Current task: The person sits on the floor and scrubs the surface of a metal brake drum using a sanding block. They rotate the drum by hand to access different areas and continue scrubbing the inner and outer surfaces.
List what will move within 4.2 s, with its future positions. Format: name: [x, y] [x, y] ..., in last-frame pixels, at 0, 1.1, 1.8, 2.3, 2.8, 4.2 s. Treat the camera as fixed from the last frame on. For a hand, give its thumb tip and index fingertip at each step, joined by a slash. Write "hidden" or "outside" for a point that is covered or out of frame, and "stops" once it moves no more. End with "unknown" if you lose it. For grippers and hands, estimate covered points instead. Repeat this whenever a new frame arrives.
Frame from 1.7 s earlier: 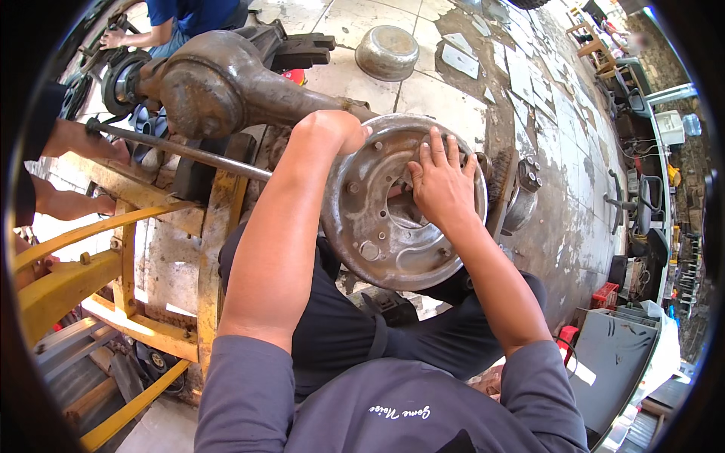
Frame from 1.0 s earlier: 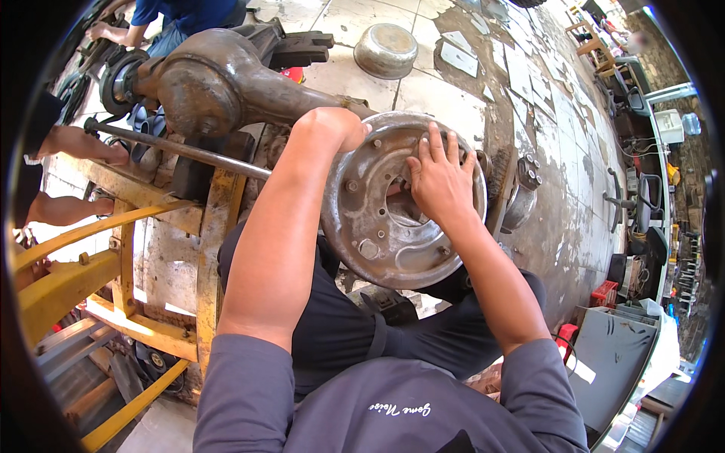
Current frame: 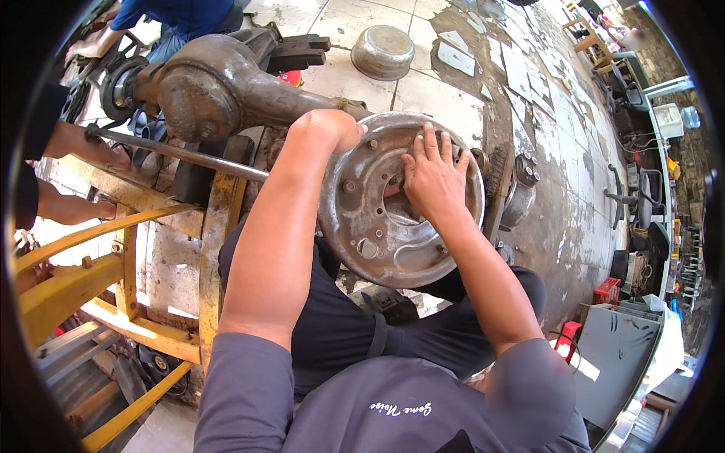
square sanding pad: hidden [438, 196] [442, 194] [427, 185] stops
gray-brown rag: hidden [313, 191] [308, 192] [229, 134] [326, 116] [400, 127]
left hand: [371, 128]/[338, 144] [269, 207]/[263, 203] [285, 211]/[292, 206] [182, 127]/[198, 108] [369, 35]/[348, 29] [399, 140]/[397, 135]
right hand: [407, 157]/[422, 137] [431, 217]/[453, 185] [441, 215]/[454, 189] [427, 207]/[438, 181] [417, 209]/[434, 182] [412, 215]/[433, 184]

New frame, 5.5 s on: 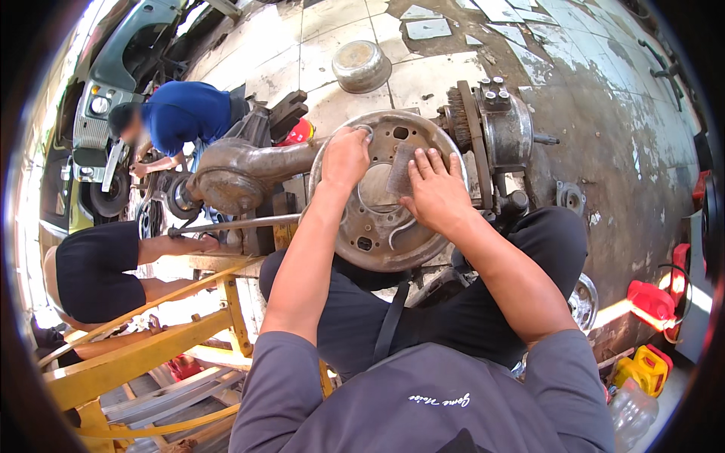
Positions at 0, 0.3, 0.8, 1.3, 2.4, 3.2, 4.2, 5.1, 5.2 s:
gray-brown rag: [364, 133] [357, 134] [334, 188] [338, 192] [334, 151] [339, 143] [344, 151] [329, 157] [330, 156]
left hand: [364, 140]/[362, 134] [352, 136]/[357, 130] [355, 146]/[360, 139] [365, 145]/[370, 140] [341, 156]/[337, 151] [343, 152]/[340, 145] [345, 159]/[341, 154] [329, 166]/[317, 154] [330, 166]/[318, 152]

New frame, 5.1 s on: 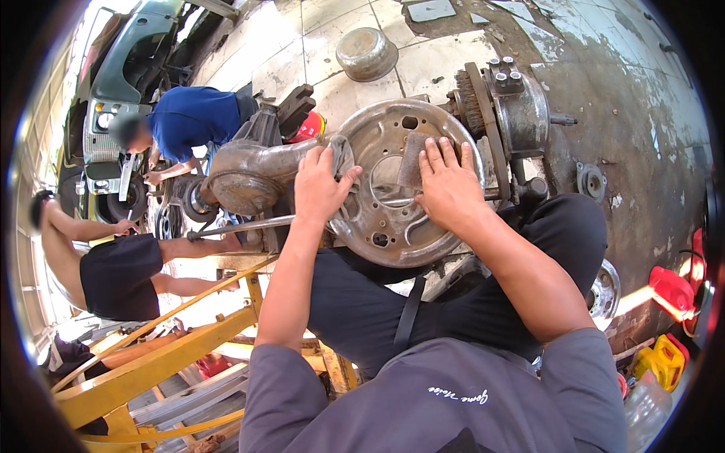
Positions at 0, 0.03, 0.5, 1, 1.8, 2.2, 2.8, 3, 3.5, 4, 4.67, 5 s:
gray-brown rag: [340, 155] [341, 153] [339, 150] [332, 188] [349, 182] [354, 140] [374, 127] [379, 149] [358, 135] [379, 121] [395, 118] [379, 161]
left hand: [341, 164]/[328, 152] [342, 164]/[328, 151] [336, 155]/[334, 141] [333, 157]/[340, 146] [340, 178]/[336, 165] [359, 157]/[353, 154] [377, 139]/[375, 132] [377, 156]/[378, 146] [360, 152]/[357, 146] [384, 131]/[384, 125] [395, 130]/[398, 119] [383, 150]/[386, 139]

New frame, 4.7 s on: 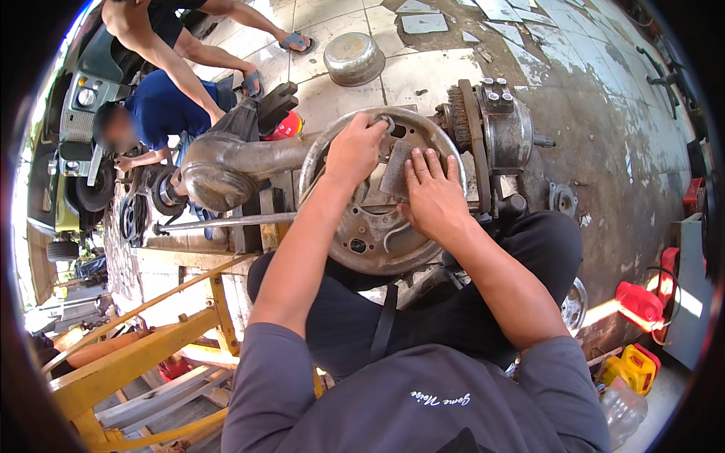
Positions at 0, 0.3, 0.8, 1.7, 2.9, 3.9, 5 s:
square sanding pad: [397, 170] [397, 170] [399, 170] [403, 172] [375, 163] [362, 165] [362, 158]
gray-brown rag: [382, 125] [362, 167] [361, 151] [355, 208] [341, 198] stops
left hand: [381, 136]/[384, 126] [367, 155]/[371, 145] [360, 150]/[359, 140] [324, 189]/[324, 185] [295, 181]/[311, 163] [304, 176]/[317, 164] [303, 179]/[318, 165]

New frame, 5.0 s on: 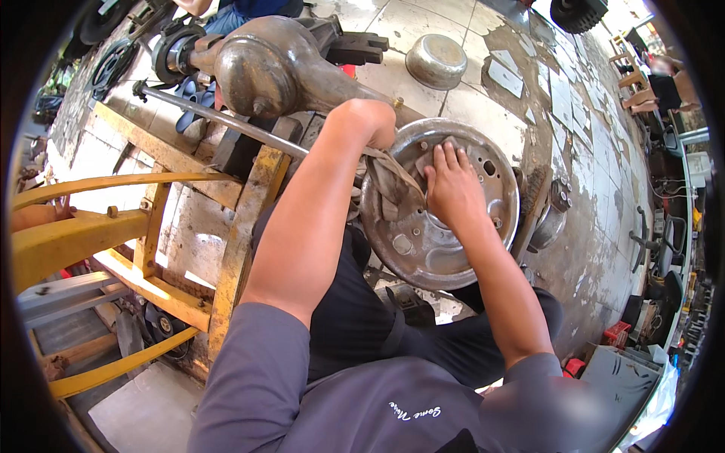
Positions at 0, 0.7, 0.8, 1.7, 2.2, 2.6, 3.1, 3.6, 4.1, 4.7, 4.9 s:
round metal brake drum plate: [439, 203] [439, 203] [439, 203] [438, 202] [438, 201] [440, 202] [438, 201] [437, 199] [438, 198] [455, 176] [468, 164]
square sanding pad: [432, 161] [436, 169] [436, 168] [432, 164] [432, 162] [434, 183] [451, 186] [451, 186] hidden hidden hidden
gray-brown rag: [387, 180] [392, 182] [392, 183] [389, 183] [389, 182] [392, 177] [386, 169] [385, 174] [388, 176] [386, 165] [399, 157]
left hand: [368, 141]/[380, 135] [369, 143]/[382, 136] [369, 143]/[382, 136] [366, 140]/[382, 131] [366, 140]/[381, 131] [391, 121]/[398, 113] [422, 132]/[409, 117] [417, 130]/[403, 113] [419, 128]/[402, 111] [413, 106]/[397, 101] [410, 121]/[383, 122]
right hand: [427, 168]/[440, 146] [435, 176]/[450, 153] [435, 174]/[449, 151] [419, 171]/[443, 148] [419, 172]/[443, 148] [436, 192]/[442, 163] [467, 270]/[475, 274] [464, 269]/[456, 271] [479, 261]/[488, 276] [493, 242]/[501, 237] [526, 193]/[529, 191]

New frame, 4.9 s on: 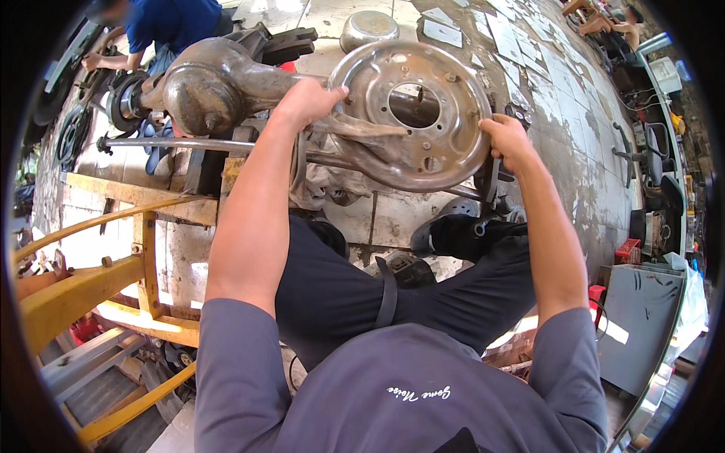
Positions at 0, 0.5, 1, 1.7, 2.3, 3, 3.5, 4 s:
round metal brake drum plate: [410, 114] [391, 130] [382, 137] [380, 145] [381, 143] [382, 139] [390, 125] [393, 126]
square sanding pad: hidden hidden hidden [371, 181] [391, 165] [444, 121] stops
gray-brown rag: [343, 129] [323, 163] [309, 175] [273, 159] [286, 159] [291, 154] [285, 156] [292, 170]
left hand: [342, 93]/[320, 103] [321, 139]/[294, 146] [304, 146]/[281, 148] [296, 109]/[285, 115] [320, 99]/[303, 104] [320, 97]/[305, 104] [318, 90]/[307, 100] [322, 113]/[302, 132]
right hand: [477, 124]/[481, 123] [462, 107]/[471, 97] [400, 248]/[401, 241] [374, 199]/[372, 180] [385, 233]/[371, 215] [463, 163]/[466, 169] [478, 136]/[468, 145] [478, 116]/[476, 123]

